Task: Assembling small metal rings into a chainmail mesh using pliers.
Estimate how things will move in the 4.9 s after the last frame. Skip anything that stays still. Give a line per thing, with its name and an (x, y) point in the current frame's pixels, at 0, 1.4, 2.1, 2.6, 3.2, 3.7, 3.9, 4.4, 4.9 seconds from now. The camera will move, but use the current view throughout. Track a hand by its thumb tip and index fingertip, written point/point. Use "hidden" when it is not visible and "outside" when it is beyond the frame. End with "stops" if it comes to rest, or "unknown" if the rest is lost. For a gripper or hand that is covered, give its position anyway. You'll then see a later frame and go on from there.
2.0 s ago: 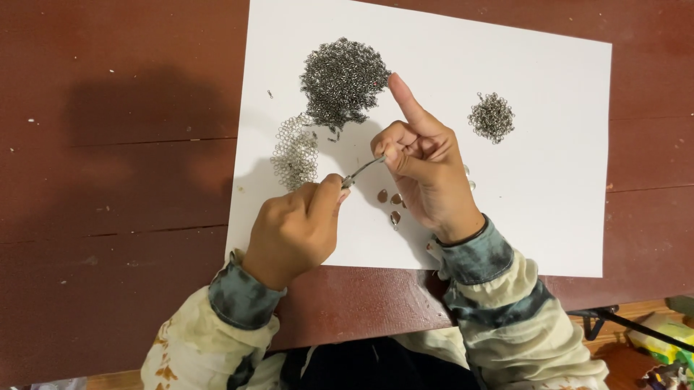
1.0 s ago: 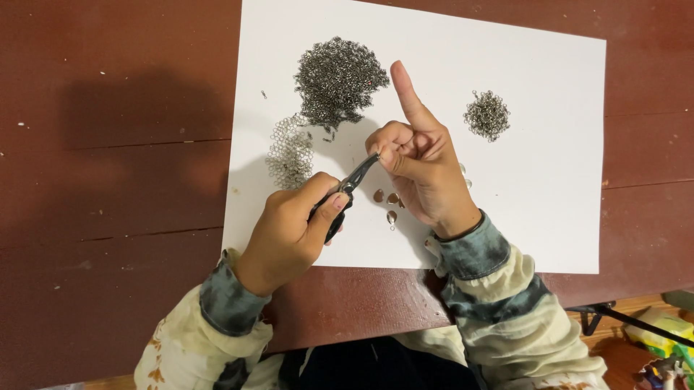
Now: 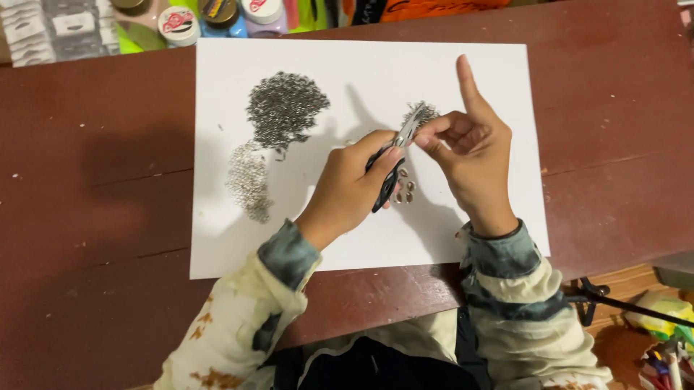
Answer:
black-handled pliers: (395, 148) (201, 160) (203, 157) (200, 159) (202, 160) (219, 161) stops
small metal ring piece: hidden hidden hidden hidden (272, 156) (284, 171) (288, 171) stops
left hand: (398, 151)/(407, 155) (208, 156)/(223, 156) (207, 157)/(221, 157) (204, 159)/(220, 161) (206, 161)/(224, 166) (223, 163)/(237, 168) stops
right hand: (411, 137)/(465, 60) (289, 159)/(287, 154) (282, 151)/(279, 152) (279, 154)/(275, 153) (272, 152)/(266, 152) (293, 171)/(284, 169) (295, 171)/(288, 167) stops

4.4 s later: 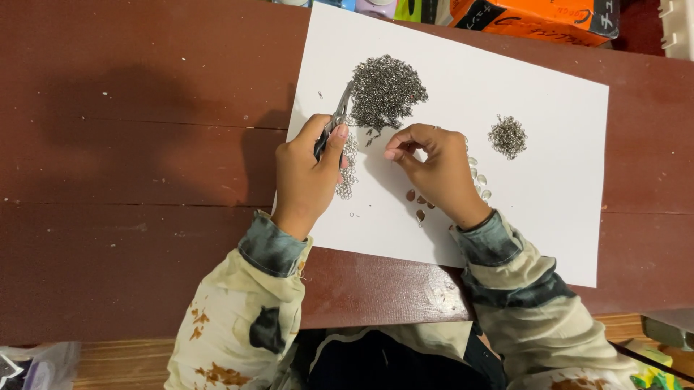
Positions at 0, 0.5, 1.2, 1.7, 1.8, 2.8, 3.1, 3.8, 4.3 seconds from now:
black-handled pliers: (334, 124) (334, 124) (334, 125) (332, 126) (332, 126) (341, 133) (341, 134) (360, 150) (390, 176)
small metal ring piece: (386, 154) (385, 153) (386, 154) (385, 157) (383, 158) (371, 182) (366, 187) (392, 161) (420, 143)
left hand: (341, 126)/(346, 136) (340, 128)/(347, 139) (341, 129)/(347, 140) (340, 128)/(344, 141) (339, 128)/(343, 140) (344, 137)/(350, 148) (344, 137)/(351, 147) (361, 151)/(368, 154) (390, 180)/(400, 176)
right hand: (386, 150)/(386, 148) (388, 154)/(386, 150) (387, 156)/(387, 153) (389, 158)/(389, 150) (389, 159)/(387, 149) (379, 180)/(375, 179) (373, 185)/(371, 185) (389, 161)/(391, 161) (419, 146)/(428, 136)

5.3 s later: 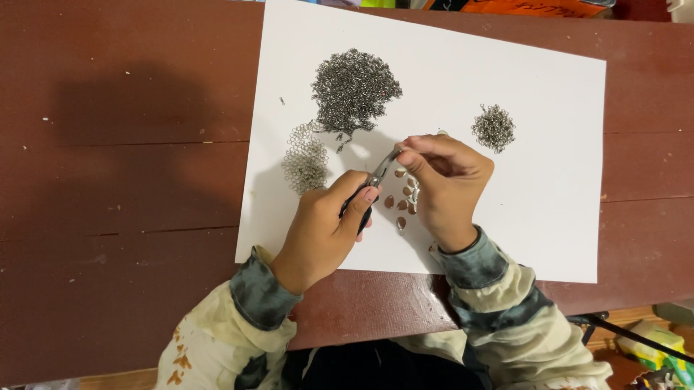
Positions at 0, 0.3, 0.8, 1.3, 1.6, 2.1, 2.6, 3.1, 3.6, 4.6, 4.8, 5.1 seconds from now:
right hand: (398, 154)/(412, 140) (392, 159)/(399, 149) (392, 157)/(396, 152) (394, 152)/(393, 151) (392, 155)/(391, 154) (396, 154)/(395, 150) (395, 154)/(394, 155) (393, 156)/(394, 154) (393, 155)/(392, 155) (408, 151)/(414, 134) (409, 151)/(418, 130) (407, 149)/(417, 128)

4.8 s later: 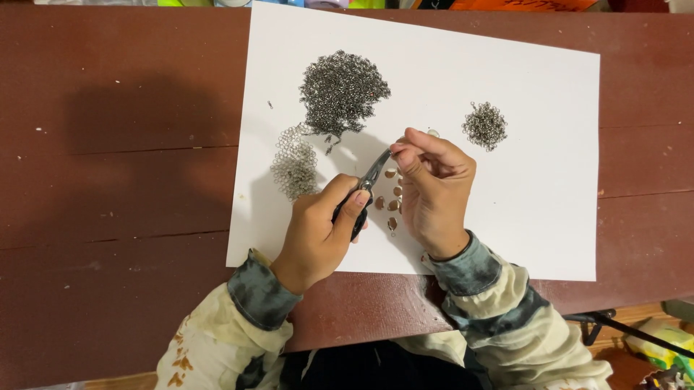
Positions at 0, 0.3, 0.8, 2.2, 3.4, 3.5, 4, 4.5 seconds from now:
black-handled pliers: (361, 188) (363, 190) (365, 194) (361, 196) (359, 194) (358, 193) (356, 189) (344, 184)
small metal ring piece: (391, 149) (392, 151) (395, 157) (396, 165) (392, 161) (392, 161) (390, 156) (400, 141)
left hand: (357, 192)/(369, 206) (361, 194)/(372, 207) (364, 198)/(374, 220) (356, 202)/(360, 214) (351, 198)/(356, 213) (351, 197)/(357, 210) (352, 195)/(356, 198) (341, 193)/(349, 195)
right hand: (403, 152)/(411, 131) (401, 150)/(410, 129) (400, 150)/(411, 127) (398, 155)/(407, 111) (394, 156)/(408, 105) (392, 156)/(406, 109) (393, 155)/(405, 118) (405, 139)/(399, 128)

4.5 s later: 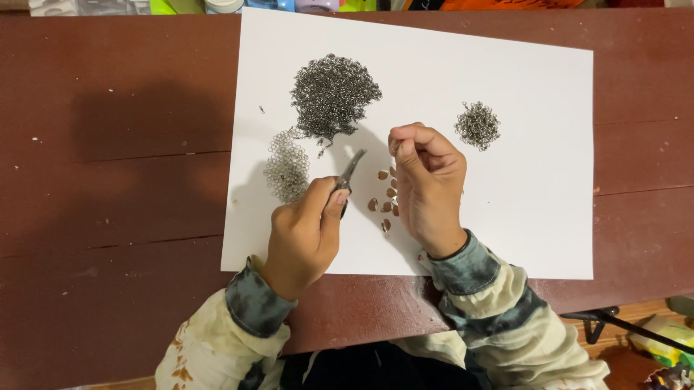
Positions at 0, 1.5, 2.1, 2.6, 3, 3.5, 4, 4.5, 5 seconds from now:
black-handled pliers: (340, 185) (252, 136) (257, 135) (256, 131) (255, 132) (255, 134) (316, 161) (344, 173) (343, 176)
small metal ring piece: hidden hidden hidden hidden hidden hidden (354, 117) (365, 135) (369, 136)
left hand: (337, 194)/(345, 196) (250, 141)/(265, 146) (255, 141)/(271, 149) (254, 138)/(270, 146) (251, 139)/(267, 147) (252, 141)/(267, 148) (316, 166)/(326, 164) (338, 180)/(350, 178) (340, 184)/(347, 177)
right hand: (400, 139)/(394, 130) (318, 125)/(309, 126) (327, 124)/(321, 125) (325, 127)/(320, 130) (312, 128)/(309, 126) (308, 126)/(311, 131) (352, 113)/(353, 119) (365, 126)/(367, 132) (369, 133)/(371, 135)

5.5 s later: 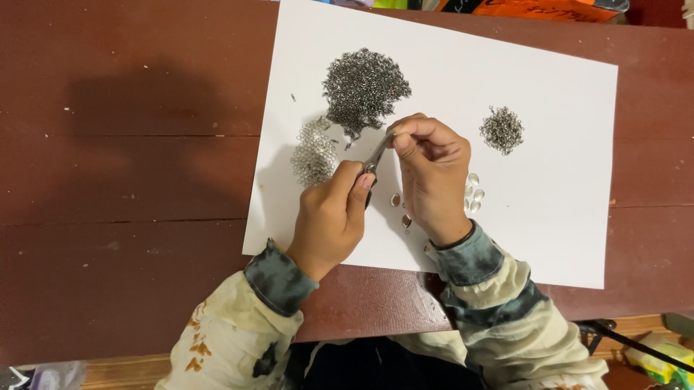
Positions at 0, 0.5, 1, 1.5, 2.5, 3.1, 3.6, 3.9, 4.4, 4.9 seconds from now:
right hand: (394, 131)/(394, 131) (390, 137)/(388, 132) (393, 134)/(396, 134) (396, 139)/(401, 133) (393, 144)/(394, 138) stops

